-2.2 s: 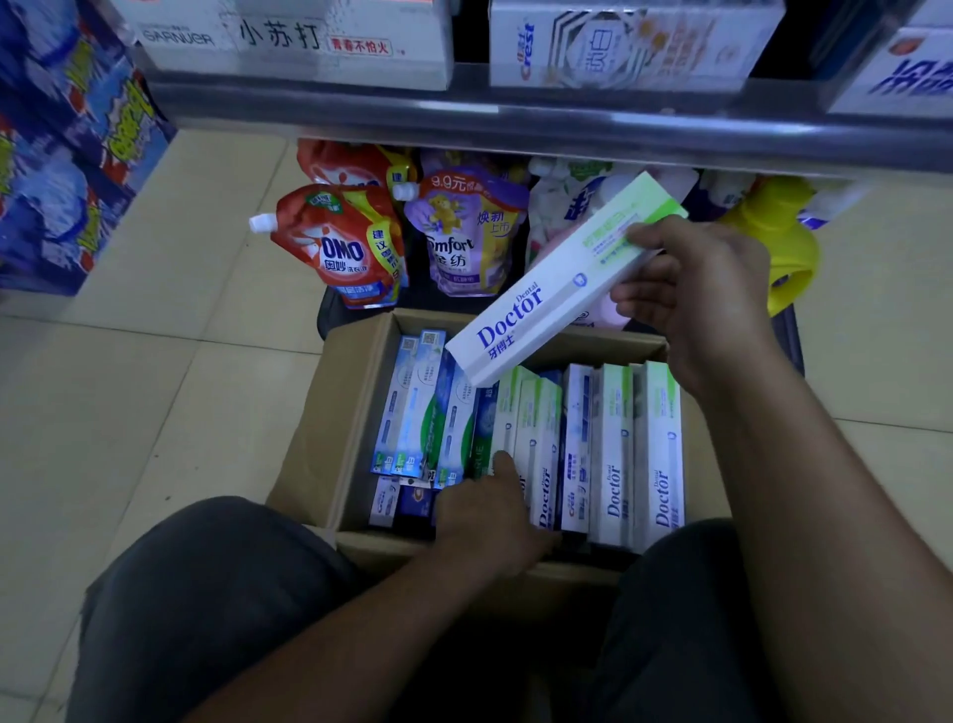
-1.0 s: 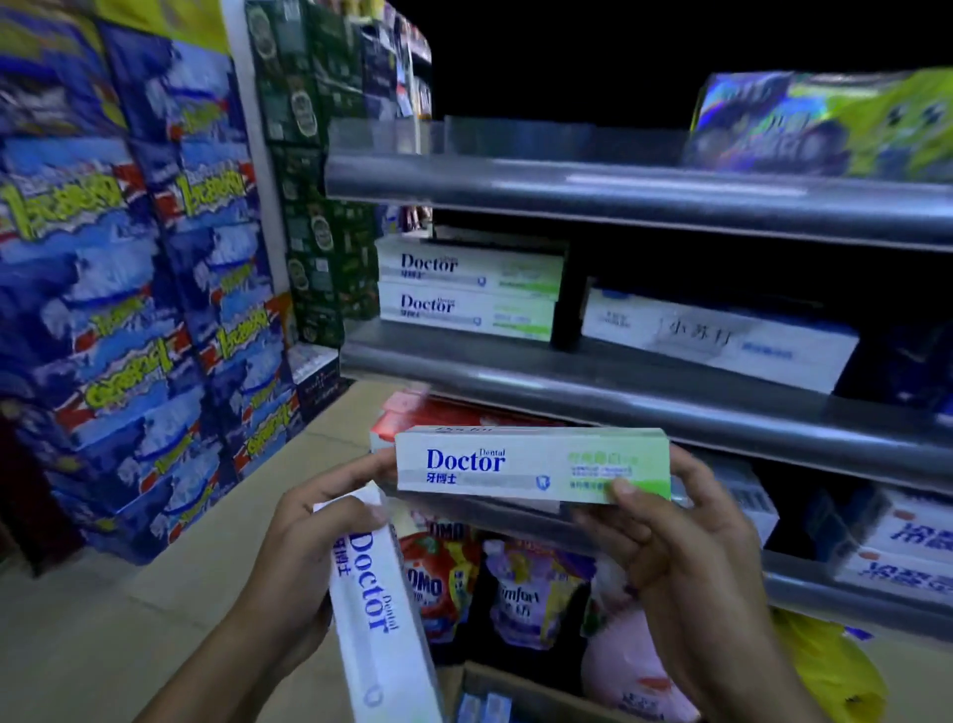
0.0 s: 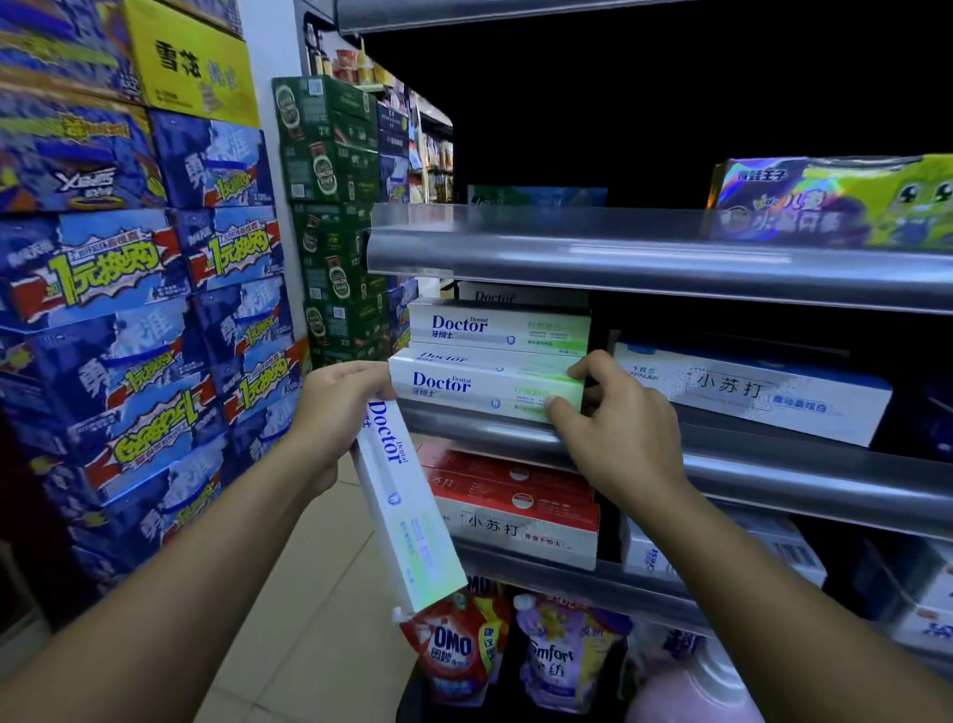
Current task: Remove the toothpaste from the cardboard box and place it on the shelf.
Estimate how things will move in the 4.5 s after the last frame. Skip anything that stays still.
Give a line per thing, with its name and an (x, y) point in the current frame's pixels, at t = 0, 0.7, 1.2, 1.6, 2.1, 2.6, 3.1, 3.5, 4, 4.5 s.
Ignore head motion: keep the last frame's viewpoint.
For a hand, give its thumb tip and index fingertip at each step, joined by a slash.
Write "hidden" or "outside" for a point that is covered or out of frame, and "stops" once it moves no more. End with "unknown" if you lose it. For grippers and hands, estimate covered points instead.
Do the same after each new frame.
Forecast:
white and green Doctor toothpaste box: (408, 504) (459, 372) (491, 346) (492, 341) (495, 330) hidden hidden hidden hidden hidden
left hand: (388, 396)/(402, 386) (371, 331)/(353, 338) (409, 343)/(397, 334) (406, 352)/(397, 347) (415, 338)/(400, 332) (579, 718)/(572, 704) outside outside outside outside
right hand: (553, 396)/(569, 381) (540, 425)/(579, 379) (570, 377)/(592, 355) (558, 378)/(584, 375) (573, 368)/(588, 373) (661, 696)/(679, 710) outside outside outside outside

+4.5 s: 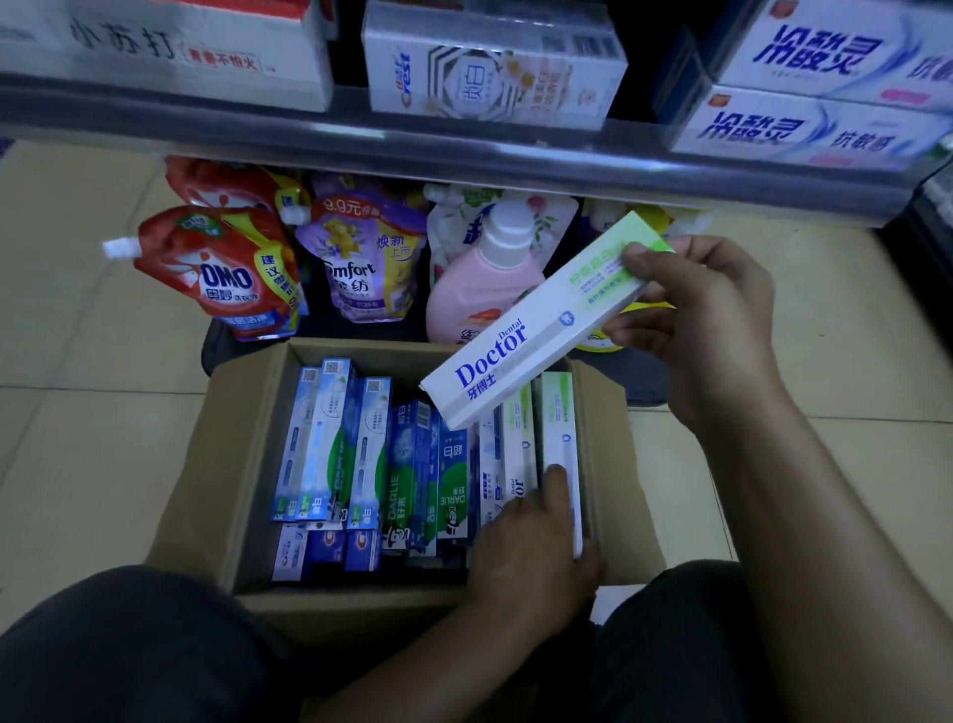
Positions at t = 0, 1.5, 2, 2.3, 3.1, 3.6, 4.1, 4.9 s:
white and green Doctor toothpaste box: (545, 319) hidden outside outside hidden outside outside hidden
white and green Doctor toothpaste box: (560, 452) outside outside outside hidden outside outside hidden

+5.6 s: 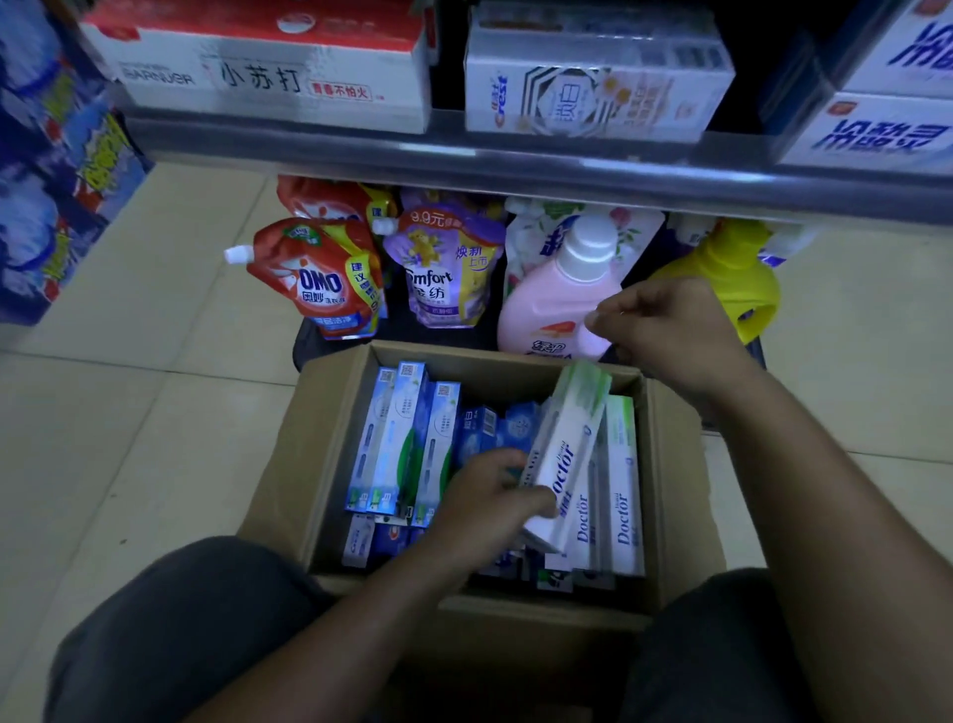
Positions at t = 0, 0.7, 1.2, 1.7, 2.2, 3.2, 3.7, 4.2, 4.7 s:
white and green Doctor toothpaste box: (566, 455) (560, 385) (588, 319) (598, 304) (590, 282) outside outside outside outside
white and green Doctor toothpaste box: (622, 484) (622, 484) (621, 457) (623, 462) (571, 437) outside outside outside outside
left hand: (555, 506)/(557, 474) (510, 439)/(536, 402) (635, 587)/(642, 502) (645, 554)/(626, 460) (556, 448)/(543, 429) outside outside outside outside
right hand: (582, 316)/(593, 323) (604, 307)/(612, 321) (659, 258)/(660, 272) (671, 249)/(682, 256) (678, 229)/(683, 242) unknown

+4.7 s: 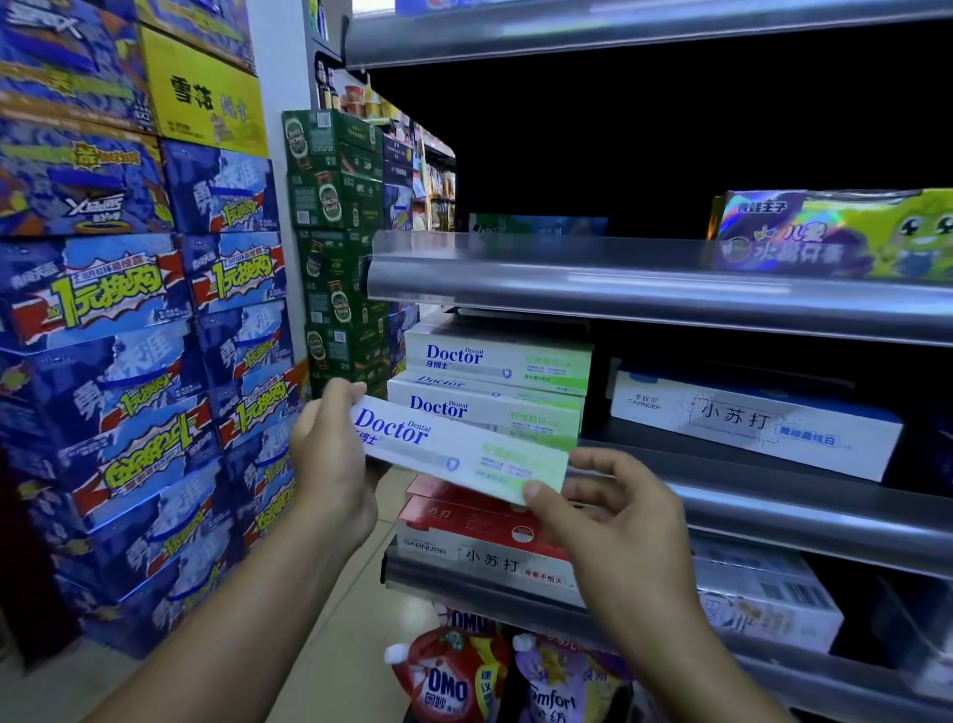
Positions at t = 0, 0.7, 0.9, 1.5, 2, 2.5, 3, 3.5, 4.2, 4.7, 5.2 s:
white and green Doctor toothpaste box: (459, 450) (488, 368) (491, 367) stops
left hand: (365, 391)/(361, 401) (414, 380)/(405, 358) (419, 374)/(397, 364) (458, 510)/(449, 490) outside outside outside outside outside outside outside
right hand: (526, 483)/(558, 459) (557, 401)/(580, 352) (565, 394)/(581, 351) (638, 511)/(662, 455) outside outside outside outside outside outside outside

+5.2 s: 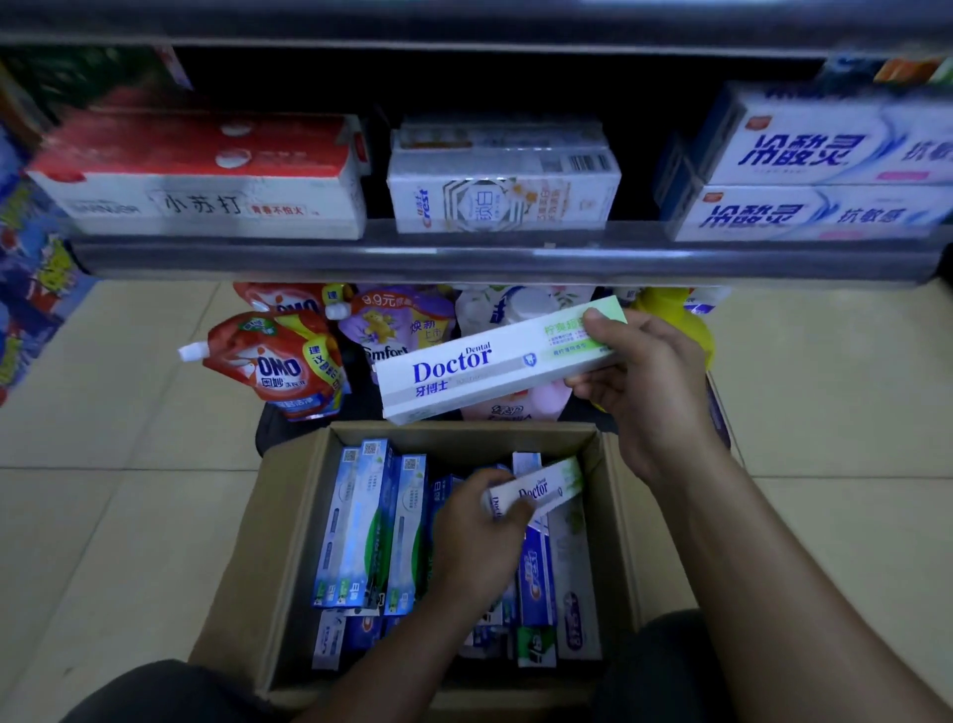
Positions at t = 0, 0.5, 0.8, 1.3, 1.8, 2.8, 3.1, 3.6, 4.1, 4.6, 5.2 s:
white and green Doctor toothpaste box: (502, 359) (374, 249) outside outside outside outside outside outside outside outside outside
white and green Doctor toothpaste box: (533, 489) (310, 441) (57, 369) outside outside outside outside outside outside outside outside
blue and green Darlie toothpaste box: (363, 522) (363, 522) (363, 522) (363, 522) (363, 522) (363, 522) (363, 522) (363, 522) (363, 522) (363, 522) (366, 500)
left hand: (533, 496)/(524, 482) (227, 370)/(220, 324) outside outside outside outside outside outside outside outside (394, 529)/(351, 501)
right hand: (586, 317)/(587, 325) (527, 223)/(541, 204) outside outside outside outside outside outside outside outside (433, 407)/(439, 409)

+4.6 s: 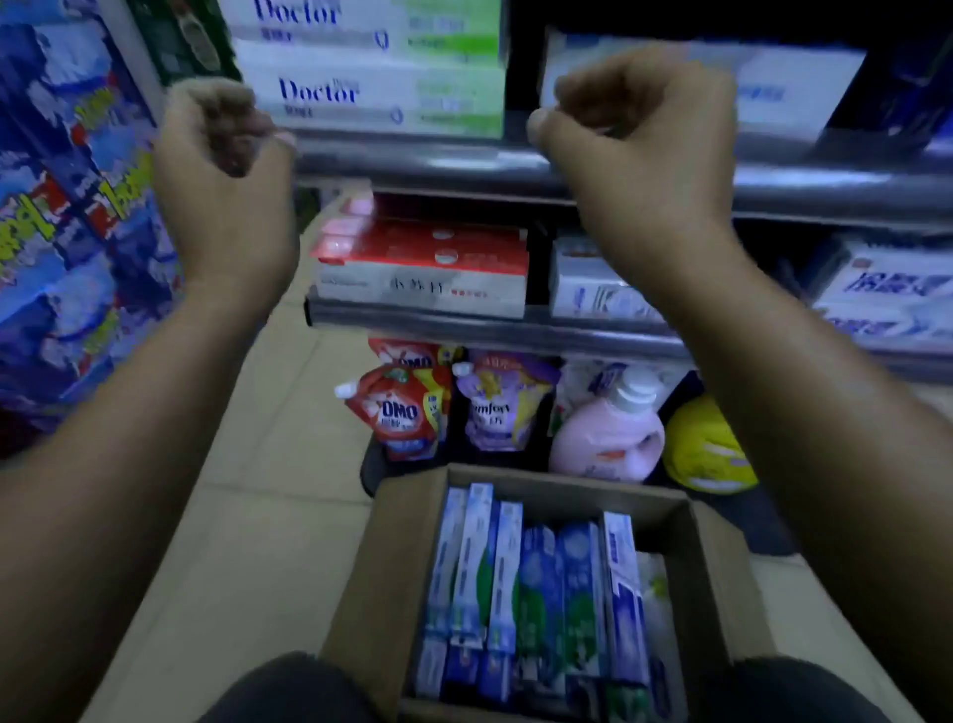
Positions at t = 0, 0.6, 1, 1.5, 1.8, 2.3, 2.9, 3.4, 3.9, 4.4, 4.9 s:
blue and green Darlie toothpaste box: (472, 564) (479, 539) (530, 553) (589, 466) (599, 442) (588, 425) (536, 279) outside outside outside outside
blue and green Darlie toothpaste box: (505, 575) (505, 575) (505, 575) (505, 575) (521, 565) (506, 525) (403, 359) outside outside outside hidden
left hand: (282, 137)/(254, 107) (503, 569)/(463, 539) (517, 575)/(517, 552) (469, 522)/(482, 541) (535, 650)/(490, 597) (468, 545)/(467, 530) (350, 331)/(347, 288) outside outside outside outside
right hand: (536, 109)/(549, 106) (565, 459)/(575, 461) (565, 475)/(572, 463) (626, 431)/(633, 428) (648, 419)/(657, 420) (644, 410)/(650, 410) (625, 284)/(637, 257) outside outside outside outside

